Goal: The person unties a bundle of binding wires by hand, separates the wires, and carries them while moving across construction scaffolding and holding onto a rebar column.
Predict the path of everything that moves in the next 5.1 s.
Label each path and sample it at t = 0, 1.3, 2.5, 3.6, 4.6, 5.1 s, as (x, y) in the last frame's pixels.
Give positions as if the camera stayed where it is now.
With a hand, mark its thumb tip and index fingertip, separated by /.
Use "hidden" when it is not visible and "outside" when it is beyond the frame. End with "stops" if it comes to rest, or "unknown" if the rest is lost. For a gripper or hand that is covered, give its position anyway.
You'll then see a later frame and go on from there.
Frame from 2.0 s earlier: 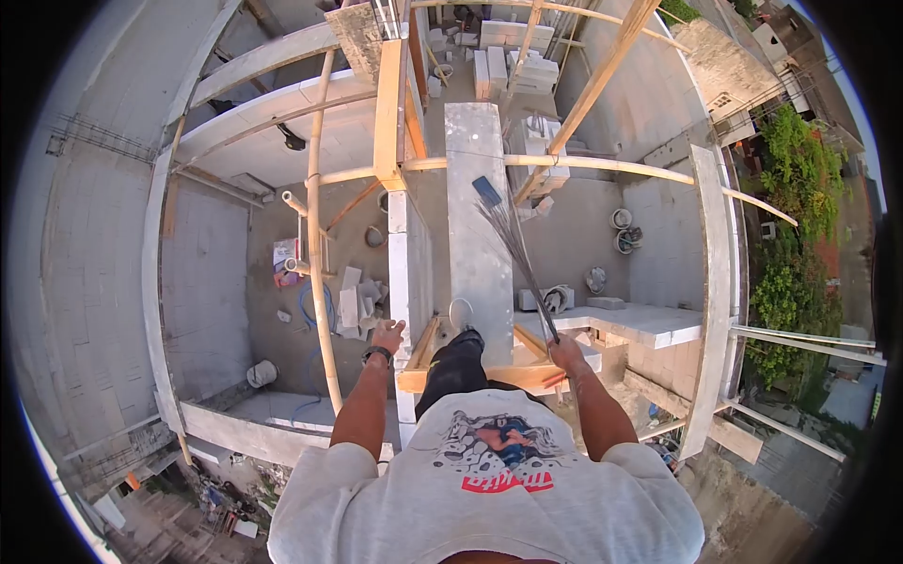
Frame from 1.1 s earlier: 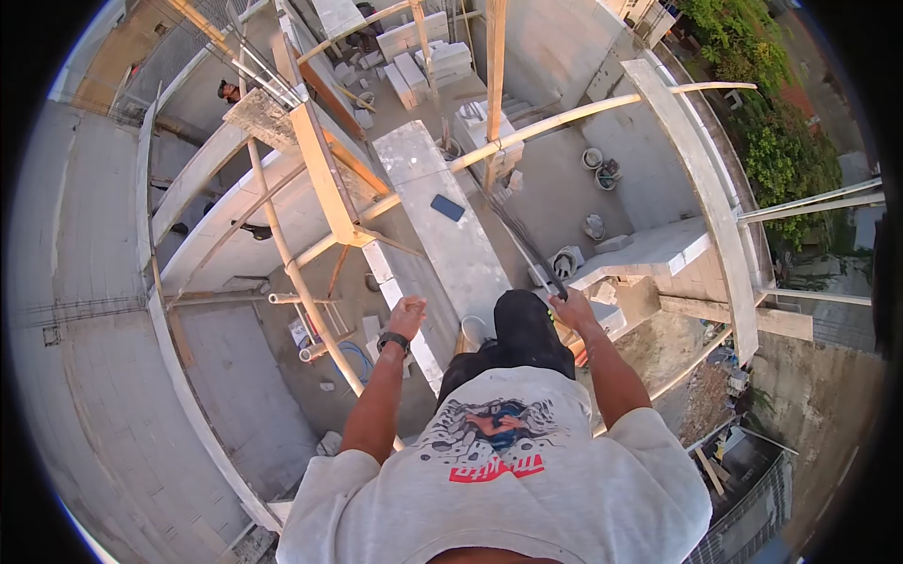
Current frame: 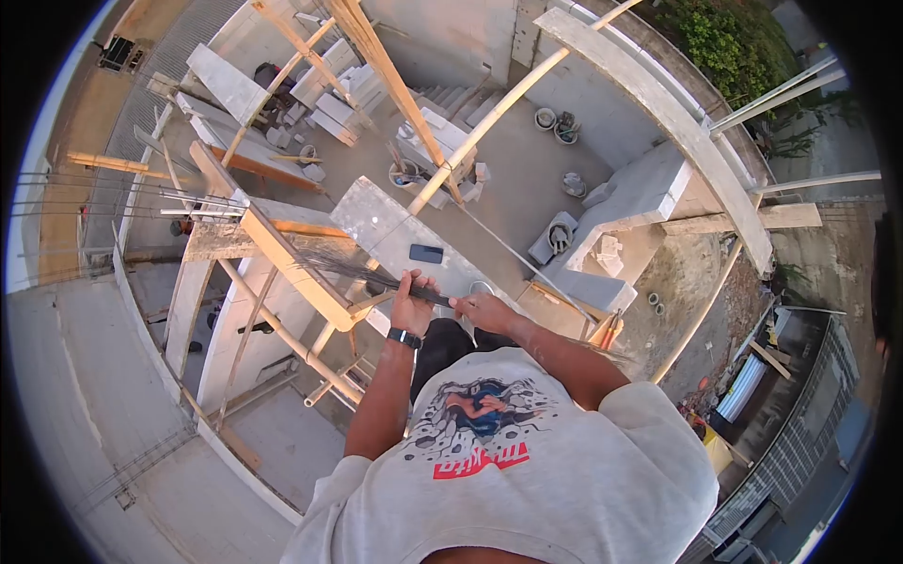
bundle of dark binding wires: (399, 285) (491, 264) (575, 339) (572, 318) (573, 343) (576, 326)
left hand: (401, 272)/(416, 271) (506, 182)/(503, 194) (598, 303)/(592, 305) (579, 269)/(565, 269) (574, 346)/(550, 337) (576, 325)/(548, 320)
right hand: (452, 299)/(458, 316) (505, 349)/(500, 362) (554, 394)/(552, 396) (561, 402)/(563, 406) (671, 426)/(680, 427) (630, 405)/(632, 404)

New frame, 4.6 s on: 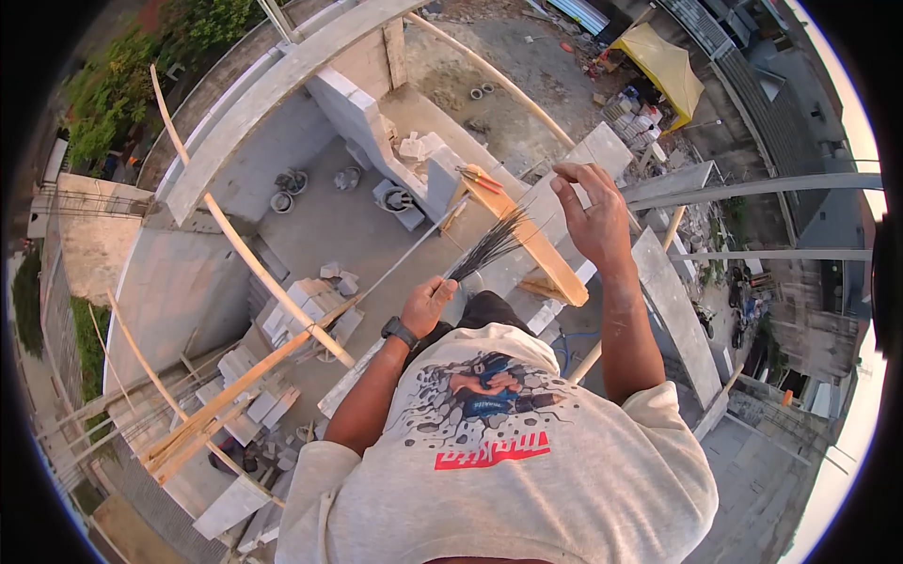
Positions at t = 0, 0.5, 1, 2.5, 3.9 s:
bundle of dark binding wires: (453, 278) (436, 272) (437, 273) (436, 270) (408, 285)
left hand: (453, 282)/(446, 299) (432, 277)/(429, 300) (434, 277)/(432, 300) (436, 278)/(424, 296) (416, 304)/(401, 314)
right hand: (552, 189)/(557, 171) (526, 226)/(529, 216) (510, 230)/(506, 229) (508, 258)/(510, 254) (529, 210)/(546, 187)

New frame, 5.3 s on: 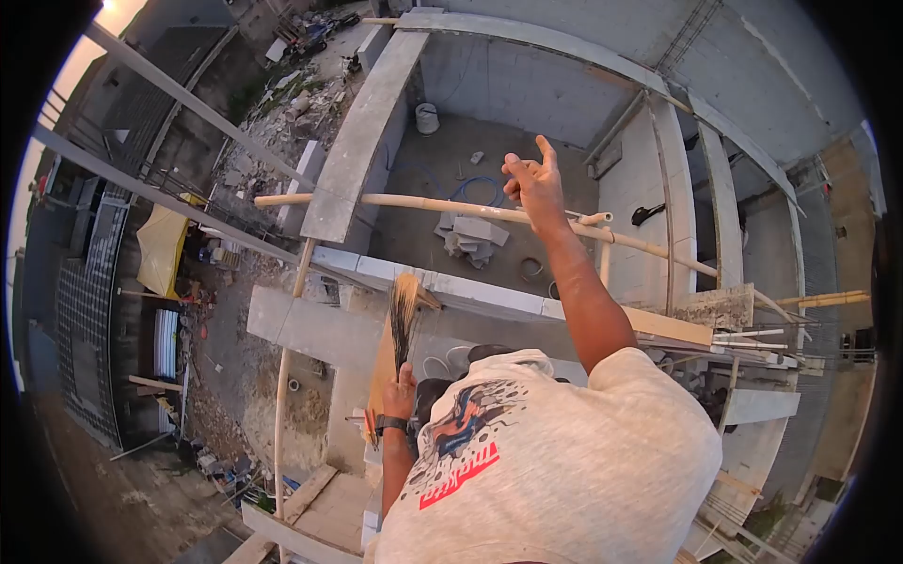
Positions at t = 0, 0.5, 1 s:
bundle of dark binding wires: (401, 350) (406, 315) (436, 299)
left hand: (406, 364)/(412, 386) (411, 323)/(403, 344) (439, 310)/(423, 329)
right hand: (512, 156)/(540, 142) (613, 257)/(631, 249) (624, 318)/(653, 317)

